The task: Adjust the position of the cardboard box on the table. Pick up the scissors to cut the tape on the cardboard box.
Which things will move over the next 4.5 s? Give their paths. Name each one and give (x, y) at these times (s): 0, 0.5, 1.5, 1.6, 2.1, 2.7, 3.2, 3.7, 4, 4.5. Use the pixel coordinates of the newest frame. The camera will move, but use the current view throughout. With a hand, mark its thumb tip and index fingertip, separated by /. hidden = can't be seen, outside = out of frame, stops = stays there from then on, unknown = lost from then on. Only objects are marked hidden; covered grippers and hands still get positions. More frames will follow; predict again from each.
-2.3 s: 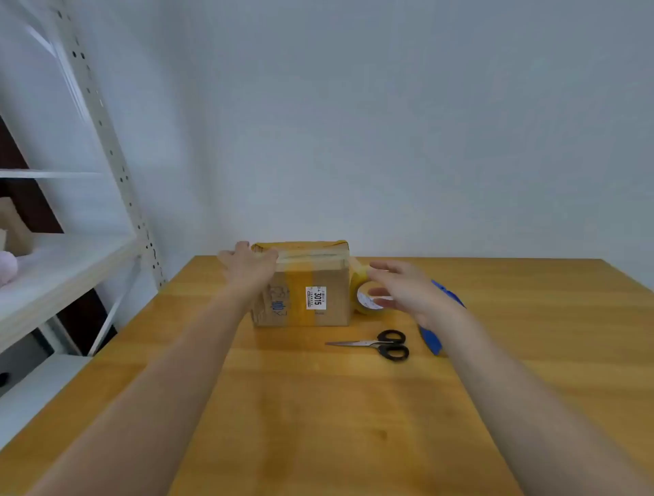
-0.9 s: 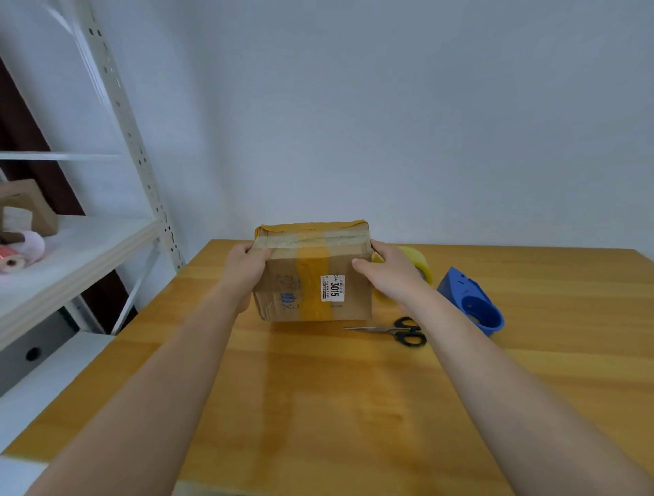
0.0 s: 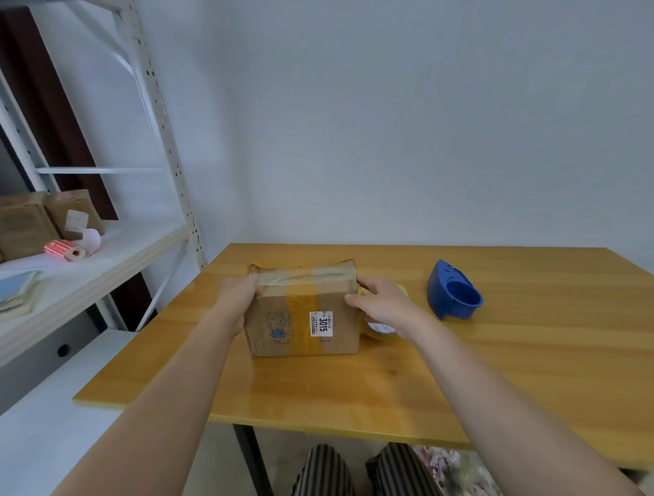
taped cardboard box with white 3015 label: (304, 312) (304, 312) (291, 305) (291, 304) (290, 304) (291, 303) (289, 305) stops
yellowish packing tape roll: (383, 315) (380, 293) stops
black-handled scissors: (388, 310) (388, 310) (404, 312) (404, 312) (404, 314) (405, 311) (419, 294) (406, 288) (385, 311) (379, 321)
left hand: (256, 299)/(258, 287) (303, 276)/(296, 243) (339, 254)/(325, 261) (336, 252)/(325, 262) (321, 249)/(320, 263) (318, 249)/(320, 265) (327, 249)/(320, 268) (342, 254)/(321, 269) stops
right hand: (347, 293)/(348, 275) (382, 274)/(375, 271) (408, 310)/(399, 298) (405, 310)/(402, 302) (400, 313)/(411, 315) (402, 320)/(415, 321) (411, 299)/(418, 314) (394, 289)/(388, 308) (386, 301)/(374, 336) (382, 315)/(373, 357)

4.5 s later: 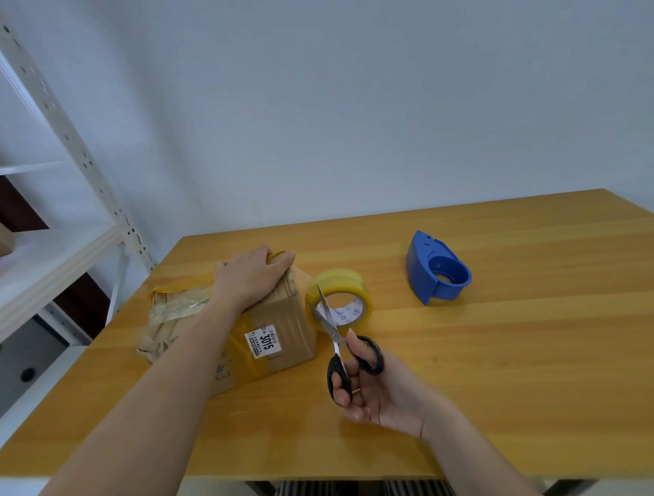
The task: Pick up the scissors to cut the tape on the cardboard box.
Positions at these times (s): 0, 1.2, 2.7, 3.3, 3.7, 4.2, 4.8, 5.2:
black-handled scissors: (339, 341) (317, 314) (317, 313) (317, 305) (317, 305) (318, 305) (324, 299) (333, 308)
right hand: (340, 335)/(336, 387) (317, 301)/(306, 350) (318, 302)/(309, 343) (318, 292)/(307, 334) (318, 292)/(309, 332) (319, 293)/(309, 333) (326, 286)/(314, 326) (320, 308)/(324, 342)

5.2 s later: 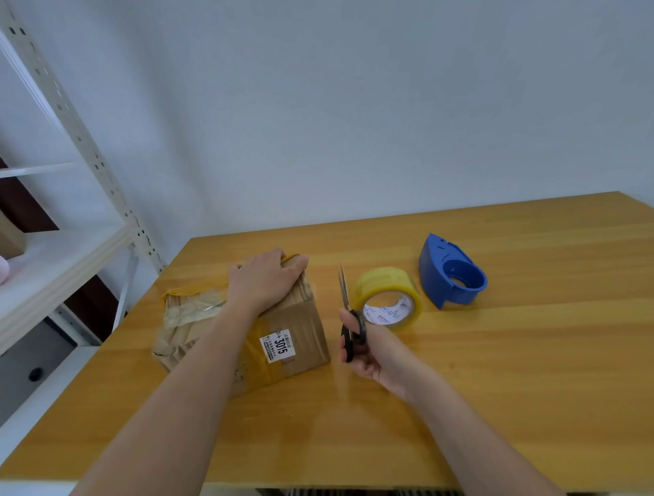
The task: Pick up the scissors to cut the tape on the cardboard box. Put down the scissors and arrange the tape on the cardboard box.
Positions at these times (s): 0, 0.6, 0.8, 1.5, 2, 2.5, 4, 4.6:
taped cardboard box with white 3015 label: (247, 327) (248, 327) (248, 328) (248, 328) (248, 327) (247, 327) (265, 310) (253, 311)
black-handled scissors: (348, 312) (472, 297) (467, 299) (418, 342) (425, 341) stops
left hand: (303, 251)/(286, 267) (302, 252)/(287, 268) (302, 252)/(287, 268) (303, 252)/(287, 268) (303, 252)/(288, 267) (303, 252)/(288, 268) (262, 300)/(279, 281) (250, 299)/(263, 285)
right hand: (336, 312)/(340, 347) (446, 306)/(448, 315) (450, 313)/(453, 324) (449, 344)/(437, 319) (447, 336)/(433, 316) (394, 351)/(388, 309) (365, 315)/(351, 292) (257, 303)/(259, 282)

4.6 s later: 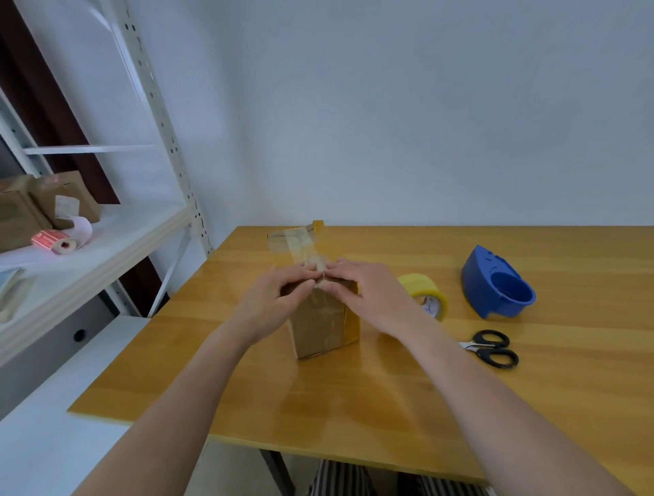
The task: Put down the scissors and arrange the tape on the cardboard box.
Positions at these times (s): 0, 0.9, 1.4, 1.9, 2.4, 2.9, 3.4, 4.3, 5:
left hand: (314, 281)/(326, 270) (297, 289)/(320, 274) (295, 290)/(320, 275) (297, 289)/(320, 275) (296, 288)/(320, 273) (300, 288)/(320, 273) (321, 295)/(320, 272) (299, 302)/(320, 274) (325, 291)/(320, 274)
right hand: (323, 284)/(322, 267) (323, 314)/(329, 331) (319, 308)/(316, 315) (321, 318)/(324, 324) (324, 314)/(328, 327) (324, 315)/(320, 323) (325, 311)/(318, 318) (332, 282)/(347, 262) (340, 278)/(332, 264)

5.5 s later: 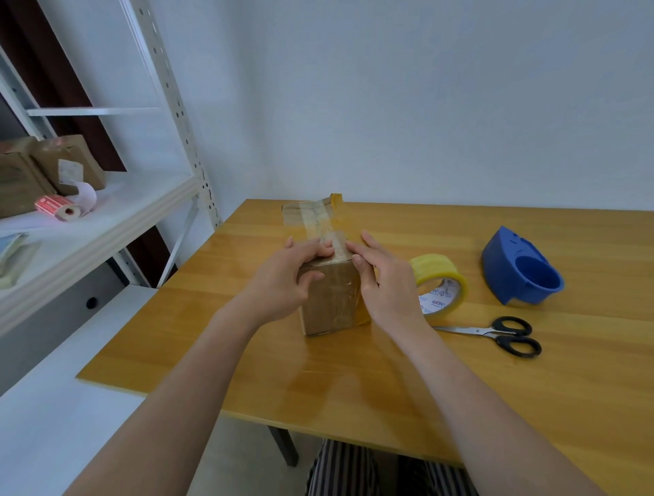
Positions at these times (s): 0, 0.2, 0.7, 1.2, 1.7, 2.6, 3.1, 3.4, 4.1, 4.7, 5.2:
taped cardboard box with white 3015 label: (328, 265) (328, 265) (328, 263) (327, 264) (327, 264) (326, 264) (302, 281) (293, 283) (288, 282) (298, 259) (334, 219)
left hand: (318, 274)/(333, 248) (324, 295)/(336, 256) (336, 273)/(333, 256) (326, 295)/(334, 254) (328, 283)/(331, 255) (329, 287)/(328, 253) (324, 311)/(319, 254) (310, 307)/(318, 258) (237, 239)/(216, 232) (253, 230)/(235, 245) (291, 197)/(284, 210)
right hand: (356, 255)/(347, 242) (346, 263)/(345, 242) (331, 266)/(345, 241) (345, 276)/(347, 241) (340, 274)/(347, 242) (341, 277)/(344, 243) (359, 276)/(358, 218) (370, 240)/(353, 236) (369, 237)/(373, 234) (345, 229)/(352, 216) (384, 207)/(383, 194)

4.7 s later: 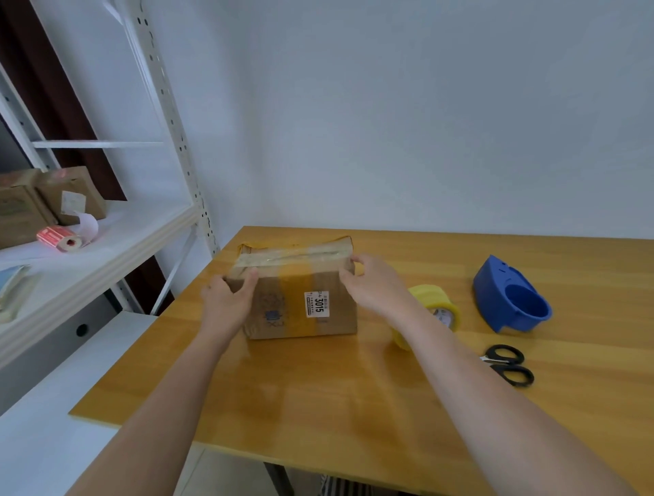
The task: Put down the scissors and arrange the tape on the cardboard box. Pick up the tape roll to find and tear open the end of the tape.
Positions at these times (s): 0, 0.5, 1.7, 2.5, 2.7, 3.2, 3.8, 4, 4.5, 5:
taped cardboard box with white 3015 label: (297, 291) (331, 252) (390, 235) (393, 241) stops
yellowish packing tape roll: (429, 316) (429, 316) (429, 316) (425, 318) (419, 320) (396, 335) stops
left hand: (254, 263)/(234, 276) (290, 230)/(283, 242) (354, 243)/(328, 220) (388, 308)/(405, 281) (402, 320)/(405, 282) (387, 335)/(391, 296) (395, 324)/(389, 298) (392, 325)/(389, 300) (399, 329)/(398, 298) (398, 331)/(397, 299)
right hand: (342, 263)/(349, 249) (379, 240)/(378, 227) (439, 243)/(436, 214) (450, 307)/(451, 281) (441, 311)/(434, 290) (402, 328)/(400, 306) (400, 315)/(399, 302) (396, 317)/(395, 305) (395, 316)/(394, 313) (400, 320)/(402, 317)

